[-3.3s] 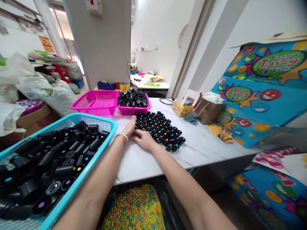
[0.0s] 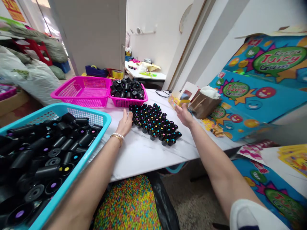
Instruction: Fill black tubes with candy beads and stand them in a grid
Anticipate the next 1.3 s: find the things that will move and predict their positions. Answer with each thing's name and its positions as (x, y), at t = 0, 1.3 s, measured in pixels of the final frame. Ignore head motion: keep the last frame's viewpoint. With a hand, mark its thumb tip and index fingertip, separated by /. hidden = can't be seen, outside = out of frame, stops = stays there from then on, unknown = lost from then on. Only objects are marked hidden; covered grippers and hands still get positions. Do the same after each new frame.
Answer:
blue plastic basket of black tubes: (46, 160) (38, 155)
left hand: (131, 112)/(125, 108) outside
right hand: (182, 104)/(173, 104) (55, 174)/(31, 183)

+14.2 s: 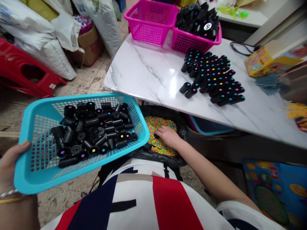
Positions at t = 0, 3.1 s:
blue plastic basket of black tubes: (84, 139) (90, 138)
black tube with purple dot: (157, 135) (197, 96)
left hand: (38, 150)/(43, 138) (48, 149)/(47, 140)
right hand: (159, 136)/(155, 134) (165, 148)/(157, 146)

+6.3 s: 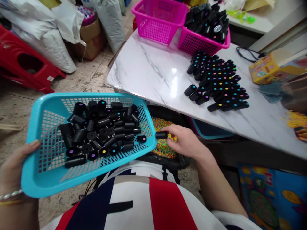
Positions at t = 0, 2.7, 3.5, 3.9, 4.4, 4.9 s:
blue plastic basket of black tubes: (91, 139) (99, 138) (98, 136) (97, 137) (86, 134) (85, 136)
black tube: (162, 135) (205, 103) stops
black tube with pink dot: (141, 139) (141, 139) (141, 139) (144, 135) (160, 136) (153, 140)
left hand: (47, 148)/(52, 136) (60, 146)/(61, 137) (62, 140)/(64, 133) (57, 142)/(59, 134) (43, 144)/(46, 135) (43, 145)/(46, 137)
right hand: (167, 138)/(159, 131) (171, 120)/(172, 123) (149, 137)/(145, 138) (144, 138)/(142, 132) (164, 136)/(158, 131) (157, 142)/(153, 139)

